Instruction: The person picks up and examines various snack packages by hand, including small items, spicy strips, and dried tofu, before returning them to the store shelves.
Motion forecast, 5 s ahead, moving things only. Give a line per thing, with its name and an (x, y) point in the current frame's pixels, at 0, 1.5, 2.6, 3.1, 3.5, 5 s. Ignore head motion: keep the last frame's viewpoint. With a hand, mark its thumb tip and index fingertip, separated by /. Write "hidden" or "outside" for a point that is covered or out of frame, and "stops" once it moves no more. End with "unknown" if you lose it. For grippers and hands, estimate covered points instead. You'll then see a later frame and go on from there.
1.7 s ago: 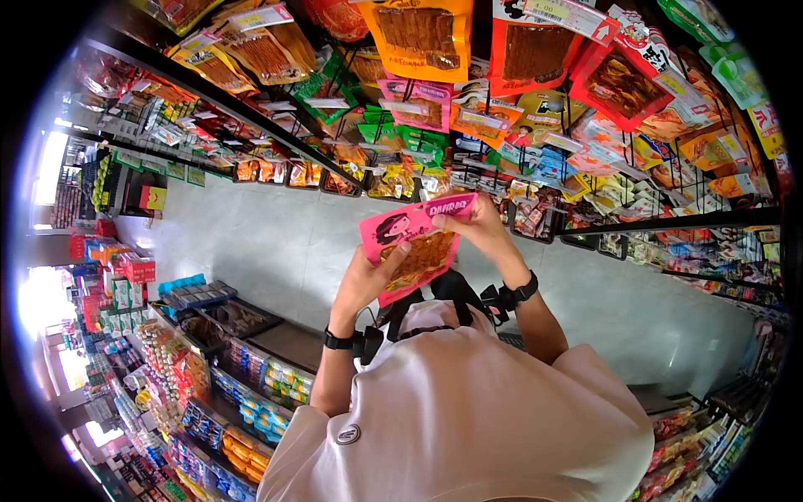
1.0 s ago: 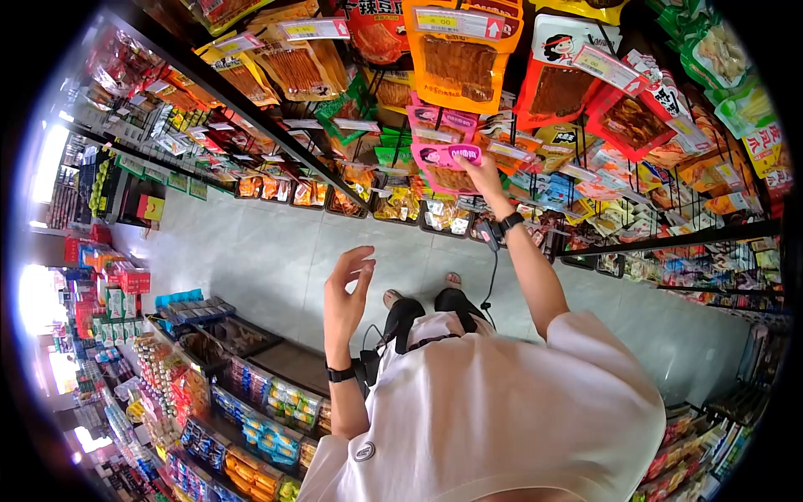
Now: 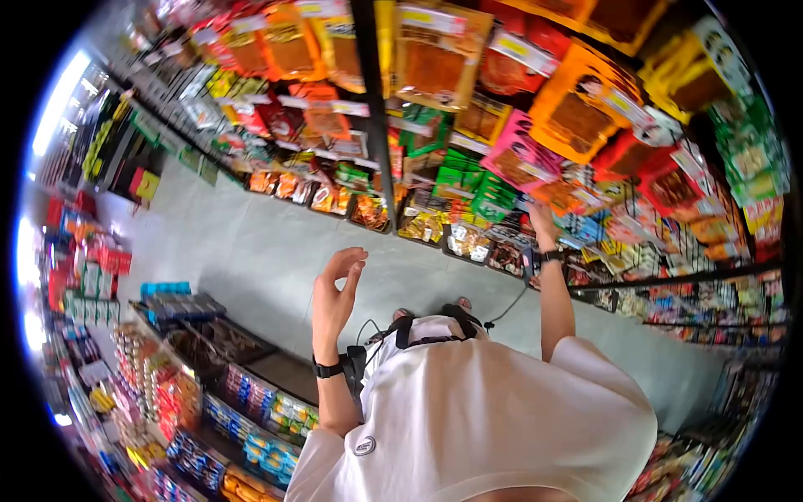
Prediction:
red crown-topped spicy strip packet: hidden (251, 109) (176, 138) (167, 153) (169, 148) (198, 110)
left hand: (356, 260)/(359, 249) (202, 209)/(203, 205) (168, 150)/(173, 146) (161, 168)/(161, 165) (163, 158)/(163, 157) (186, 128)/(189, 120)
right hand: (525, 205)/(527, 205) (260, 121)/(267, 108) (180, 126)/(186, 131) (169, 157)/(187, 155) (176, 153)/(191, 151) (193, 113)/(203, 109)

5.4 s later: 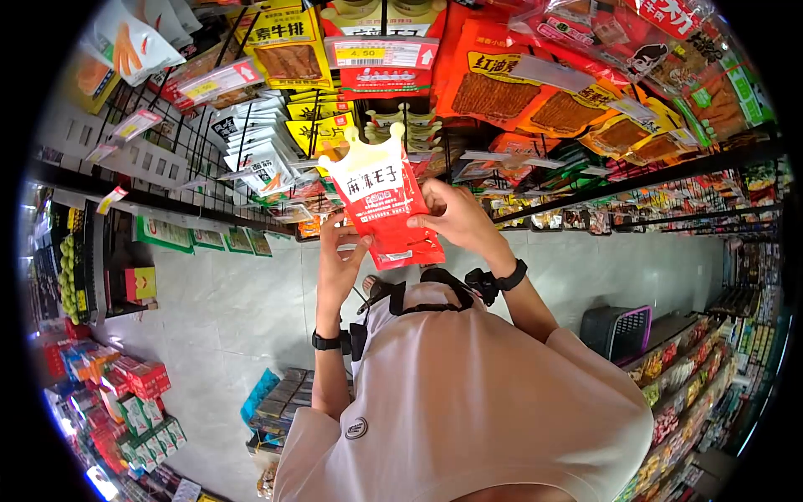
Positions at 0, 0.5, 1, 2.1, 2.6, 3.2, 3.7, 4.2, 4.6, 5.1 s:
red crown-topped spicy strip packet: (383, 201) (371, 201) (393, 229) (398, 174) (402, 174) (393, 167) stops
white spicy strip packet: (267, 172) (267, 172) (267, 172) (267, 172) (267, 172) (267, 172) (267, 172) (273, 191) (281, 271) (286, 281)
left hand: (369, 236)/(348, 212) (388, 231)/(384, 212) (377, 227)/(370, 236) (366, 265)/(358, 253) (365, 265)/(359, 254) (300, 247)/(296, 238) (260, 181)/(241, 179) (264, 189)/(261, 196) (266, 277)/(265, 266) (278, 293)/(269, 288)
right hand: (410, 218)/(427, 207) (397, 240)/(408, 228) (420, 200)/(423, 191) (405, 157)/(400, 154) (404, 153)/(401, 153) (413, 145)/(413, 140) (446, 221)/(446, 216) (455, 258)/(455, 257) (319, 260)/(321, 255) (297, 276)/(324, 263)

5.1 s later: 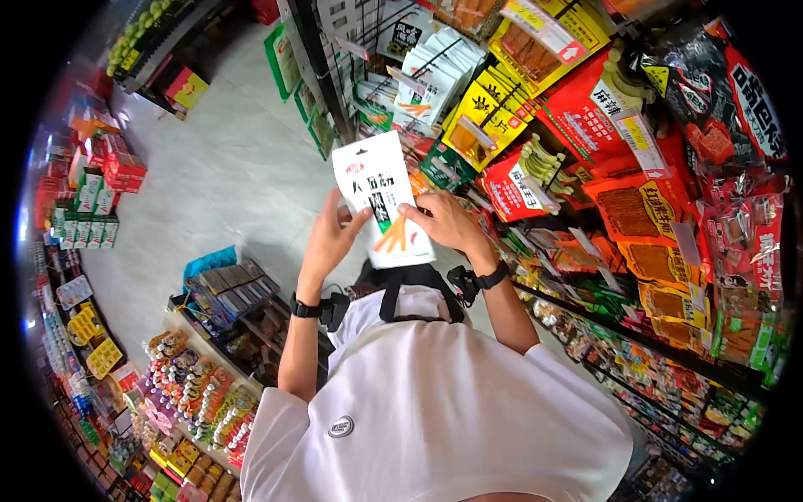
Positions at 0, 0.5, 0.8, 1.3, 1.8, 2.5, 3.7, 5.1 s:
white spicy strip packet: (381, 201) (414, 178) (374, 166) (290, 145) (262, 138) (298, 140) (410, 101) (407, 96)
left hand: (368, 206)/(356, 193) (391, 214)/(382, 182) (369, 202)/(351, 153) (284, 175)/(279, 130) (254, 167)/(254, 133) (282, 167)/(283, 139) (293, 156)/(298, 138) (286, 156)/(292, 140)
right hand: (401, 207)/(427, 216) (414, 187)/(432, 197) (374, 184)/(370, 181) (291, 152)/(300, 149) (261, 165)/(275, 149) (310, 119)/(323, 109) (426, 92)/(423, 82) (476, 151)/(488, 158)

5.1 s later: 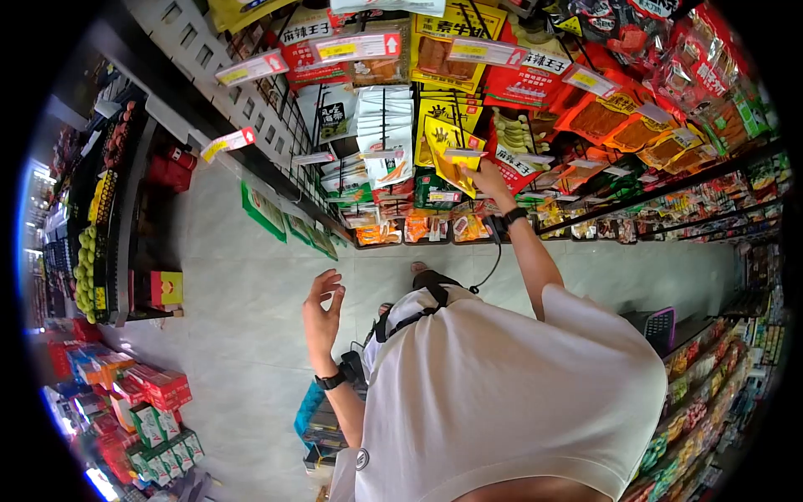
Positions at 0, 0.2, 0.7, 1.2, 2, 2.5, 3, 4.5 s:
yellow dried tofu packet: (454, 157) (458, 186) (374, 246) (325, 275) (346, 285) (333, 283) (337, 277) (393, 210)
left hand: (342, 284)/(335, 268) (336, 298)/(329, 282) (360, 314)/(354, 294) (343, 330)/(331, 319) (341, 327)/(343, 322) (340, 329)/(335, 319) (346, 323)/(341, 318) (397, 264)/(388, 256)
right hand: (460, 165)/(469, 162) (471, 192)/(469, 183) (398, 239)/(390, 225) (336, 314)/(329, 290) (359, 307)/(356, 287) (344, 316)/(345, 293) (347, 309)/(347, 290) (403, 202)/(390, 198)

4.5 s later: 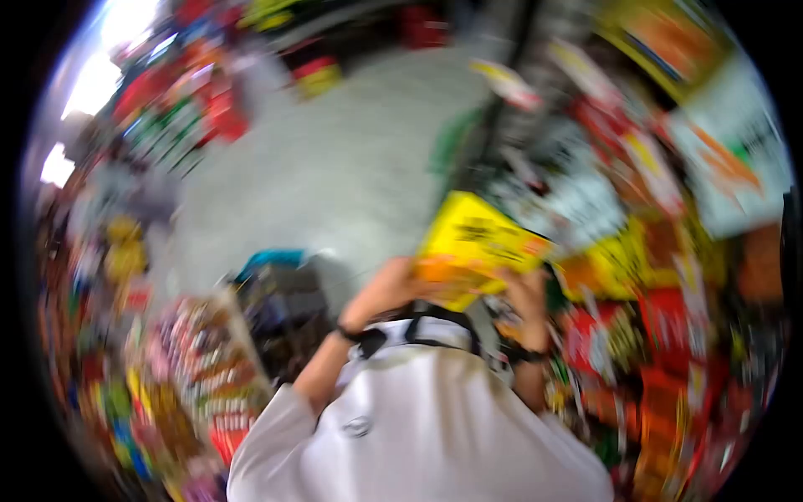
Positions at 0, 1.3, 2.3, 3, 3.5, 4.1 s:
yellow dried tofu packet: (474, 248) (540, 267) (565, 244) stops
clear gold-edged snack packet with red and black top: hidden (606, 131) (606, 131) (593, 133) (524, 151) (439, 182)
left hand: (432, 287)/(432, 274) (468, 278)/(482, 263) (457, 227)/(466, 216) (387, 178)/(399, 170) (373, 171)/(385, 162) (400, 219)/(419, 194)
right hand: (491, 259)/(485, 243) (555, 270)/(560, 259) (562, 274)/(568, 275) (592, 160)/(606, 164) (541, 196)/(548, 210) (461, 229)/(475, 217)

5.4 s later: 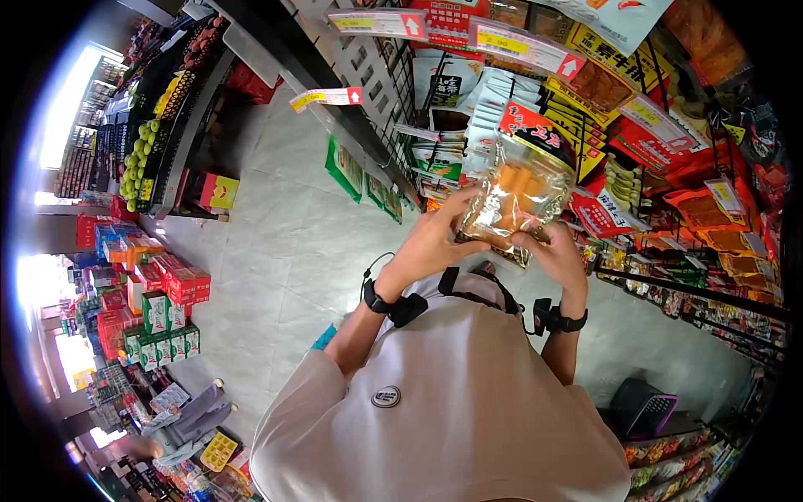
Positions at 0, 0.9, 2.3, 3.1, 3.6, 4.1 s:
clear gold-edged snack packet with red and black top: (521, 188) (512, 199) (508, 145) (489, 93) (498, 94) (513, 49)
left hand: (485, 246)/(479, 189) (489, 232)/(491, 215) (445, 201)/(452, 172) (382, 205)/(396, 183) (392, 214)/(408, 201) (428, 220)/(444, 211)
right hand: (512, 235)/(512, 219) (539, 226)/(552, 203) (547, 85)/(540, 91) (538, 60)/(546, 66) (543, 52)/(545, 57) (538, 11)/(561, 1)

